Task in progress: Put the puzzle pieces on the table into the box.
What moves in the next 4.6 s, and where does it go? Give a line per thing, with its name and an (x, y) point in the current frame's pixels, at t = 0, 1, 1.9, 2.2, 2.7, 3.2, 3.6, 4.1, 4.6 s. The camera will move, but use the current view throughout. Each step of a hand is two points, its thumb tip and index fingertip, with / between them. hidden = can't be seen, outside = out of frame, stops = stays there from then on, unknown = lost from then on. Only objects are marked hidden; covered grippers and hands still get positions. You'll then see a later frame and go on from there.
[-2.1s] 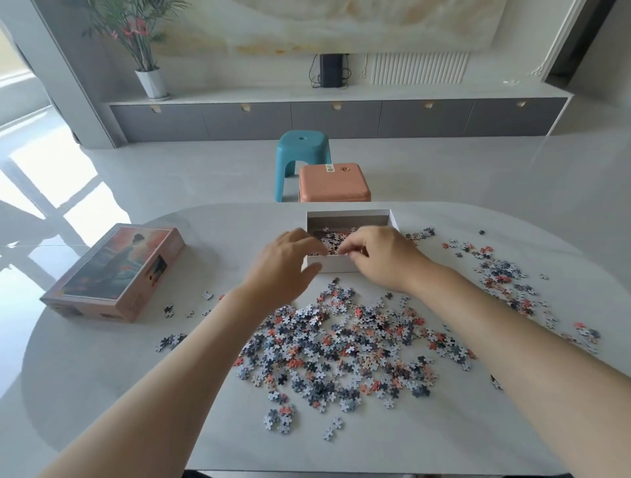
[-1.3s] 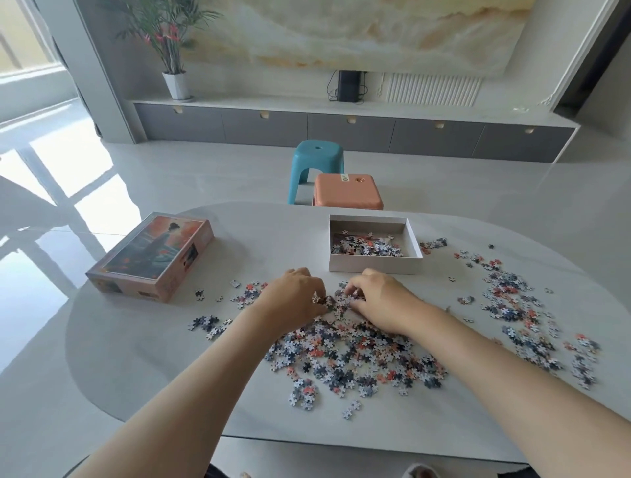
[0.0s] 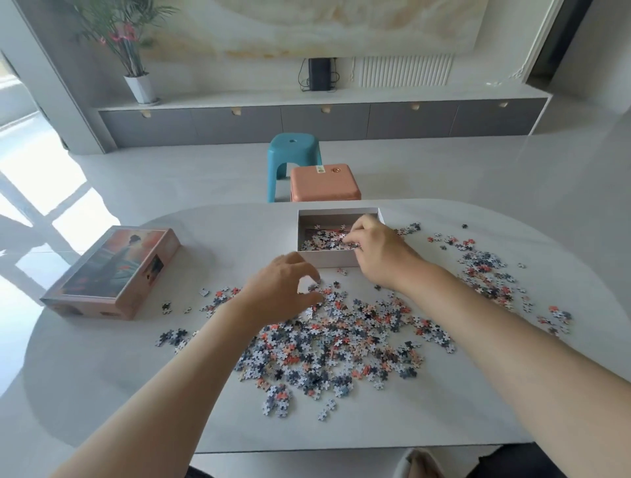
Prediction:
loose jigsaw puzzle pieces: (325, 343) (321, 302) (342, 239) (323, 349) (223, 337) (302, 315) (326, 307) (327, 280) (341, 238)
left hand: (325, 294)/(321, 274) (312, 299)/(316, 292) (331, 238)/(330, 231) (288, 258)/(287, 240) (205, 321)/(192, 286) (289, 309)/(286, 278) (327, 330)/(324, 289) (321, 278)/(326, 273) (326, 240)/(333, 227)
right hand: (363, 247)/(344, 241) (337, 305)/(324, 298) (356, 230)/(350, 230) (323, 256)/(313, 254) (212, 355)/(214, 293) (299, 321)/(294, 297) (323, 323)/(321, 279) (338, 285)/(332, 282) (355, 229)/(351, 231)

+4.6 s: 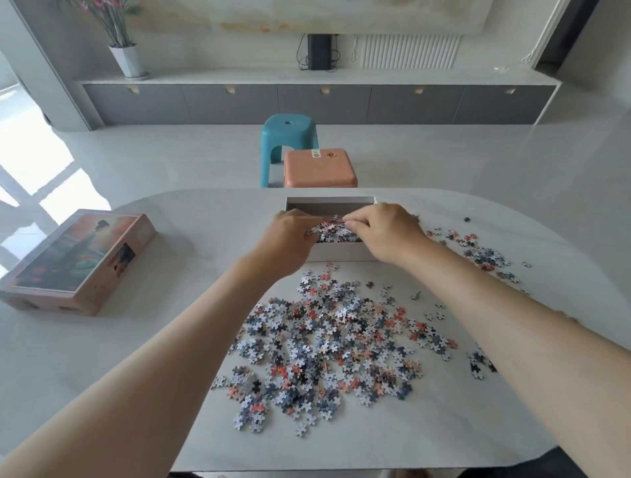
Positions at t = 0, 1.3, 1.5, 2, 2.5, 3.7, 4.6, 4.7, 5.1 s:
loose jigsaw puzzle pieces: (332, 230) (321, 291) (318, 269) (331, 230) (319, 356) (325, 274) (311, 305) (311, 308) (318, 304)
left hand: (315, 232)/(324, 217) (313, 292)/(317, 280) (312, 275)/(317, 267) (314, 232)/(322, 216) (304, 267)/(312, 246) (316, 279)/(321, 278) (312, 316)/(306, 292) (310, 327)/(304, 296) (308, 318)/(306, 279)
right hand: (348, 221)/(344, 223) (329, 294)/(323, 286) (327, 282)/(322, 271) (351, 223)/(348, 206) (352, 263)/(331, 247) (340, 270)/(330, 263) (313, 334)/(307, 280) (314, 336)/(306, 285) (331, 310)/(324, 282)

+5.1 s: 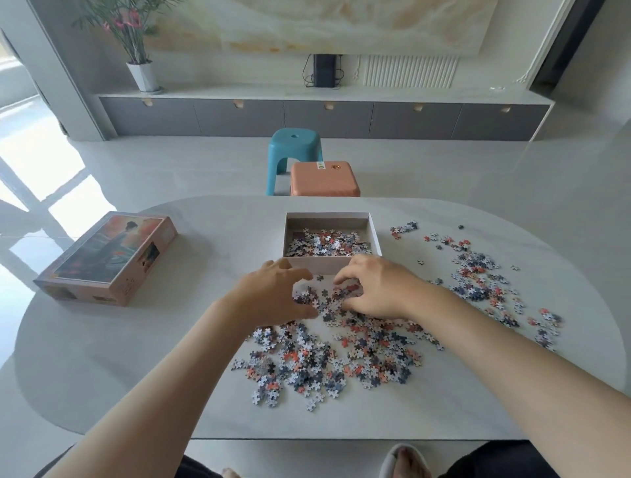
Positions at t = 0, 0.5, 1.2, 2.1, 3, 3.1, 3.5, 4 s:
loose jigsaw puzzle pieces: (325, 299) (323, 296) (333, 239) (372, 307) (340, 284) (337, 264) (334, 233) (316, 351)
left hand: (317, 310)/(315, 277) (312, 302)/(312, 290) (326, 228)/(324, 227) (377, 317)/(371, 292) (326, 287)/(332, 283) (327, 269)/(332, 267) (320, 222)/(321, 212) (293, 247)/(304, 239)
right hand: (338, 303)/(331, 279) (331, 300)/(326, 292) (342, 228)/(332, 226) (382, 322)/(374, 287) (358, 287)/(346, 282) (355, 271)/(343, 265) (351, 229)/(338, 216) (318, 265)/(302, 268)

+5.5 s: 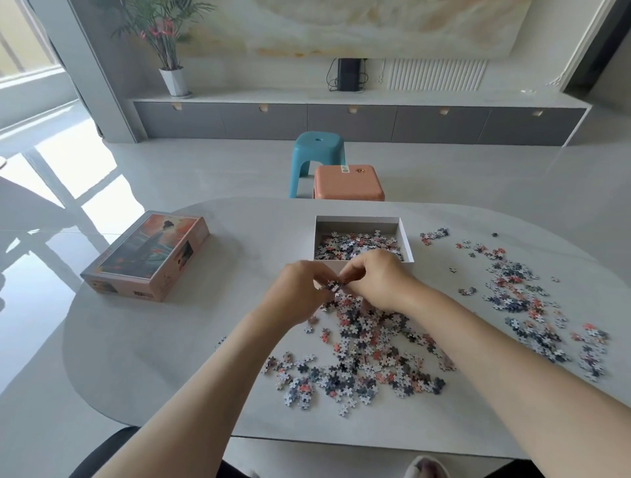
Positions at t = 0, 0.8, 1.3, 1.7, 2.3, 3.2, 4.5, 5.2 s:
loose jigsaw puzzle pieces: (336, 289) (364, 346) (364, 305) (363, 302) (362, 227) (318, 357) (313, 330) (345, 307)
left hand: (332, 292)/(339, 280) (357, 260)/(363, 256) (355, 314)/(358, 295) (356, 310)/(359, 296) (353, 234)/(356, 228) (299, 387)/(287, 314) (284, 328)/(282, 315) (331, 313)/(322, 281)
right hand: (343, 288)/(337, 284) (375, 251)/(364, 251) (361, 317)/(361, 285) (366, 309)/(358, 291) (371, 226)/(367, 220) (306, 382)/(311, 303) (292, 343)/(298, 311) (344, 315)/(353, 274)

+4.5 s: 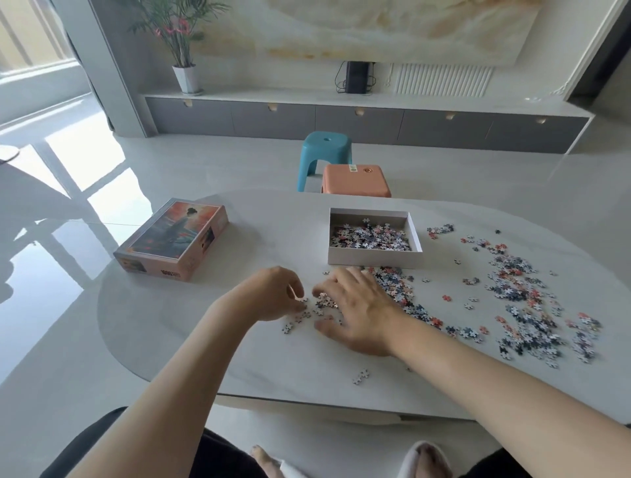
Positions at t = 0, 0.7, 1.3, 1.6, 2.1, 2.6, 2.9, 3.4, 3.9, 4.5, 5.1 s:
loose jigsaw puzzle pieces: (330, 307) (359, 289) (368, 283) (375, 243) (371, 234) (370, 294) (379, 291) (379, 270) (366, 231) (365, 302) (384, 292)
left hand: (302, 306)/(300, 296) (345, 295)/(337, 266) (357, 287)/(367, 280) (365, 250)/(372, 248) (365, 242)/(368, 231) (369, 306)/(375, 278) (372, 309)/(371, 276) (371, 272)/(373, 269) (356, 230)/(366, 223) (348, 289)/(350, 273) (377, 302)/(379, 281)
right hand: (312, 318)/(316, 291) (359, 296)/(366, 261) (372, 286)/(364, 274) (381, 249)/(373, 241) (383, 228)/(374, 222) (377, 297)/(367, 276) (375, 310)/(381, 269) (383, 278)/(374, 266) (373, 229)/(368, 230) (379, 294)/(356, 276) (375, 306)/(381, 272)

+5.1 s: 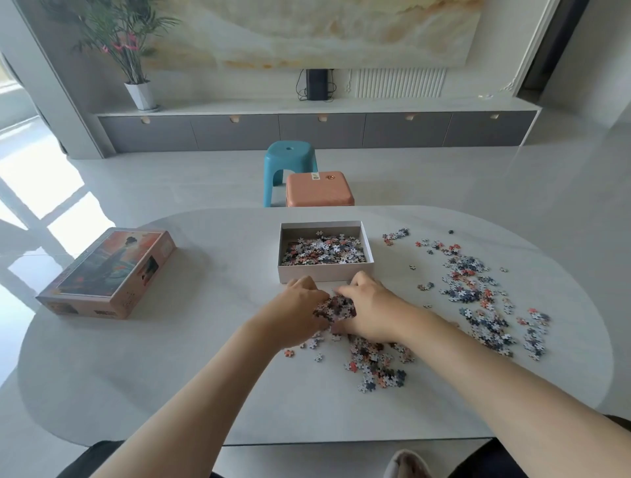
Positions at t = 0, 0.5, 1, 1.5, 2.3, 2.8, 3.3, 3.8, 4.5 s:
loose jigsaw puzzle pieces: (335, 309) (332, 297) (318, 248) (349, 337) (337, 318) (333, 306) (330, 304) (318, 248) (330, 312)
left hand: (329, 320)/(331, 297) (328, 299)/(333, 294) (311, 243)/(311, 233) (330, 303)/(330, 284) (313, 331)/(308, 303) (331, 319)/(328, 295) (322, 307)/(327, 297) (309, 244)/(309, 236) (328, 321)/(332, 286)
right hand: (326, 325)/(334, 287) (341, 304)/(335, 301) (329, 237)/(333, 246) (354, 290)/(342, 283) (350, 337)/(354, 295) (326, 323)/(334, 296) (337, 308)/(332, 299) (325, 239)/(323, 241) (338, 307)/(325, 294)

